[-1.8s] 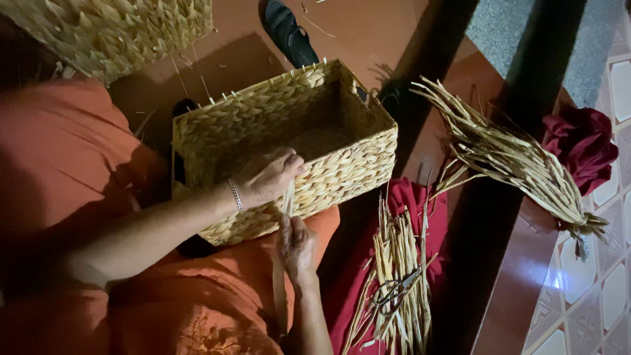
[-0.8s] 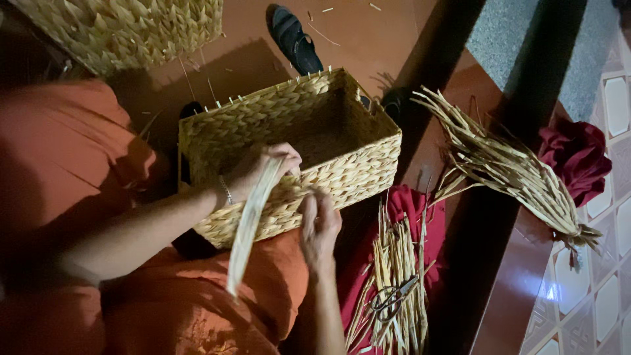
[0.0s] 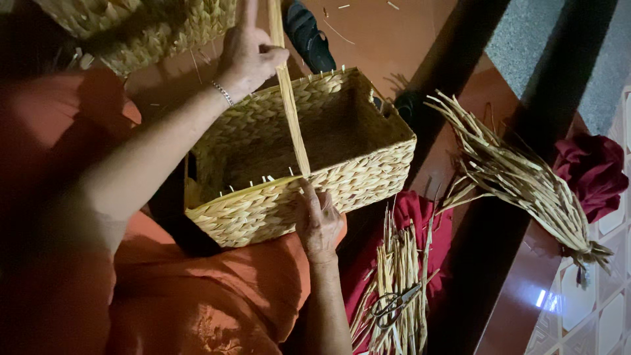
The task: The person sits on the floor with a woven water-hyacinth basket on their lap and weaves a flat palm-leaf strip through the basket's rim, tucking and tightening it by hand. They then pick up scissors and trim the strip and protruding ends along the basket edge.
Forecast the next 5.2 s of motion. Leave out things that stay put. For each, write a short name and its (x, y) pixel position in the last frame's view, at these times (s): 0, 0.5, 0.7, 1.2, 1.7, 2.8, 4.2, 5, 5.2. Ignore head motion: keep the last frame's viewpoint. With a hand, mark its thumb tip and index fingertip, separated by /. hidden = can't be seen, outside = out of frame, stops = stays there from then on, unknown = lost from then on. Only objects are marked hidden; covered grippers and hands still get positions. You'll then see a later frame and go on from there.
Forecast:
flat palm-leaf strip: (284, 84) (295, 93) (293, 88) (295, 114) (296, 116) (300, 147) (284, 203) (292, 218) (316, 210)
left hand: (281, 51)/outside (264, 39)/(269, 26) (287, 93)/(285, 99) (301, 176)/(305, 153) (301, 171)/(308, 164) (295, 178)/(300, 157) (279, 175)/(276, 174) (312, 148)/(292, 153) (336, 157)/(313, 162)
right hand: (303, 198)/(304, 178) (303, 197)/(305, 179) (301, 198)/(307, 181) (302, 198)/(305, 185) (302, 196)/(313, 183) (318, 209)/(315, 216) (277, 209)/(277, 220) (321, 198)/(349, 180) (333, 201)/(358, 182)

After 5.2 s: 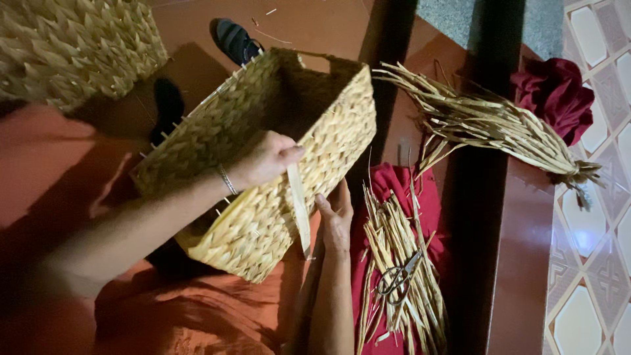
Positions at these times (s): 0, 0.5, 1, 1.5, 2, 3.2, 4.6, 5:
rectangular woven basket: (264, 163) (279, 167) stops
flat palm-leaf strip: (299, 207) (310, 217) (310, 226) (237, 215) (253, 114) (273, 130) (293, 134) (306, 194)
left hand: (303, 151)/(283, 162) (308, 170)/(309, 160) (300, 194)/(300, 182) (298, 176)/(294, 176) (255, 107)/(248, 95) (291, 172)/(292, 157) (303, 178)/(306, 168) (305, 173)/(309, 171)
right hand: (314, 195)/(336, 170) (325, 207)/(350, 191) (308, 222)/(304, 236) (328, 181)/(324, 167) (315, 186)/(333, 161) (312, 199)/(314, 185) (308, 191)/(317, 189) (319, 238)/(318, 243)

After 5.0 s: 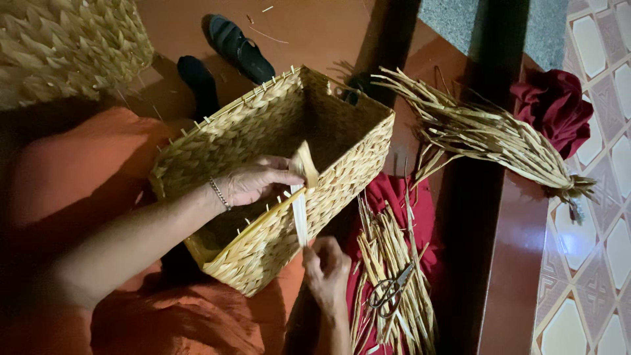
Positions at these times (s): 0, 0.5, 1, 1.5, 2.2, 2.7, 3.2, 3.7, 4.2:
rectangular woven basket: (273, 177) (275, 177) (272, 175) (277, 174) (313, 154) (316, 165) (292, 176) (285, 177) (282, 177)
flat palm-leaf strip: (300, 202) (300, 251) (296, 252) (286, 272) (354, 180) (288, 134) (273, 133) (278, 140) (275, 146)
left hand: (299, 180)/(303, 178) (296, 195)/(301, 181) (297, 198)/(295, 195) (285, 204)/(293, 200) (338, 184)/(334, 176) (313, 139)/(309, 144) (268, 126)/(256, 86) (254, 128)/(266, 136) (289, 188)/(291, 158)
right hand: (311, 248)/(310, 253) (305, 318)/(306, 309) (294, 233)/(291, 241) (294, 248)/(296, 271) (345, 158)/(345, 157) (342, 170)/(339, 167) (319, 191)/(329, 165) (309, 202)/(317, 195) (306, 212)/(303, 198)

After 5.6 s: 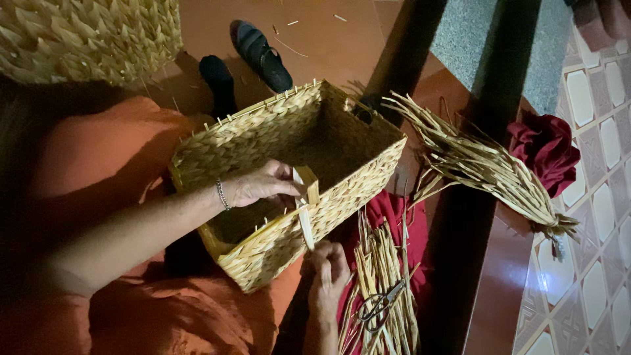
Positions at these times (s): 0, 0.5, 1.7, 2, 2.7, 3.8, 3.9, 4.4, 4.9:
flat palm-leaf strip: (304, 205) (302, 259) (291, 272) (293, 278) (276, 146) (286, 162) (287, 162) (304, 167) (302, 174)
left hand: (300, 192)/(303, 189) (300, 204)/(305, 200) (301, 208)/(296, 205) (294, 203)/(291, 199) (278, 147)/(268, 122) (277, 195)/(276, 188) (279, 197)/(277, 187) (286, 208)/(290, 195) (287, 196)/(283, 190)
right hand: (322, 251)/(316, 257) (307, 318)/(306, 317) (301, 246)/(294, 266) (318, 246)/(306, 267) (299, 211)/(314, 187) (293, 225)/(294, 209) (294, 224)/(294, 209) (291, 222)/(297, 210) (299, 223)/(297, 226)

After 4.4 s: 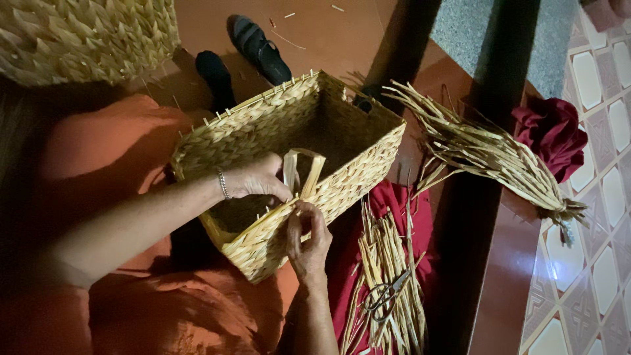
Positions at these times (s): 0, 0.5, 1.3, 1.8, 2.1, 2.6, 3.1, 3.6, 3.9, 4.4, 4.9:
flat palm-leaf strip: (306, 160) (304, 167) (293, 243) (287, 263) (279, 268) (308, 266) (271, 160) (276, 168) (268, 164) (281, 176) (276, 174)
left hand: (290, 202)/(293, 188) (290, 189)/(285, 184) (293, 205)/(293, 199) (280, 215)/(278, 210) (290, 215)/(281, 215) (282, 218)/(287, 207) (286, 187)/(286, 197) (275, 156)/(273, 126) (245, 154)/(250, 146) (269, 182)/(273, 184) (274, 203)/(276, 197)
right hand: (295, 215)/(299, 203) (302, 216)/(301, 219) (301, 284)/(303, 272) (288, 242)/(291, 265) (284, 251)/(282, 272) (320, 246)/(310, 266) (299, 202)/(300, 187) (294, 208)/(309, 182) (285, 220)/(301, 201) (290, 229)/(288, 210) (288, 228)/(290, 213)

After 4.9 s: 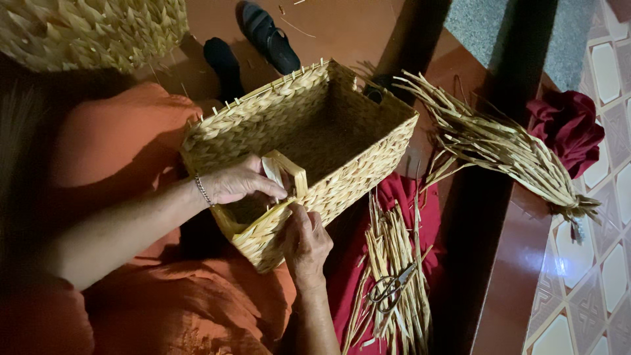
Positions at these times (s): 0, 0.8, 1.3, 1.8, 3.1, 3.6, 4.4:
flat palm-leaf strip: (284, 165) (298, 174) (292, 228) (294, 237) (286, 246) (271, 157) (272, 173)
left hand: (281, 194)/(283, 188) (290, 187)/(293, 184) (290, 204)/(301, 193) (290, 204)/(283, 202) (278, 213)/(281, 203) (284, 180)/(283, 179) (260, 163)/(261, 158)
right hand: (295, 219)/(297, 203) (294, 211)/(297, 211) (305, 268)/(309, 275) (304, 247)/(304, 235) (301, 235)/(297, 253) (299, 202)/(298, 185) (293, 224)/(296, 207)

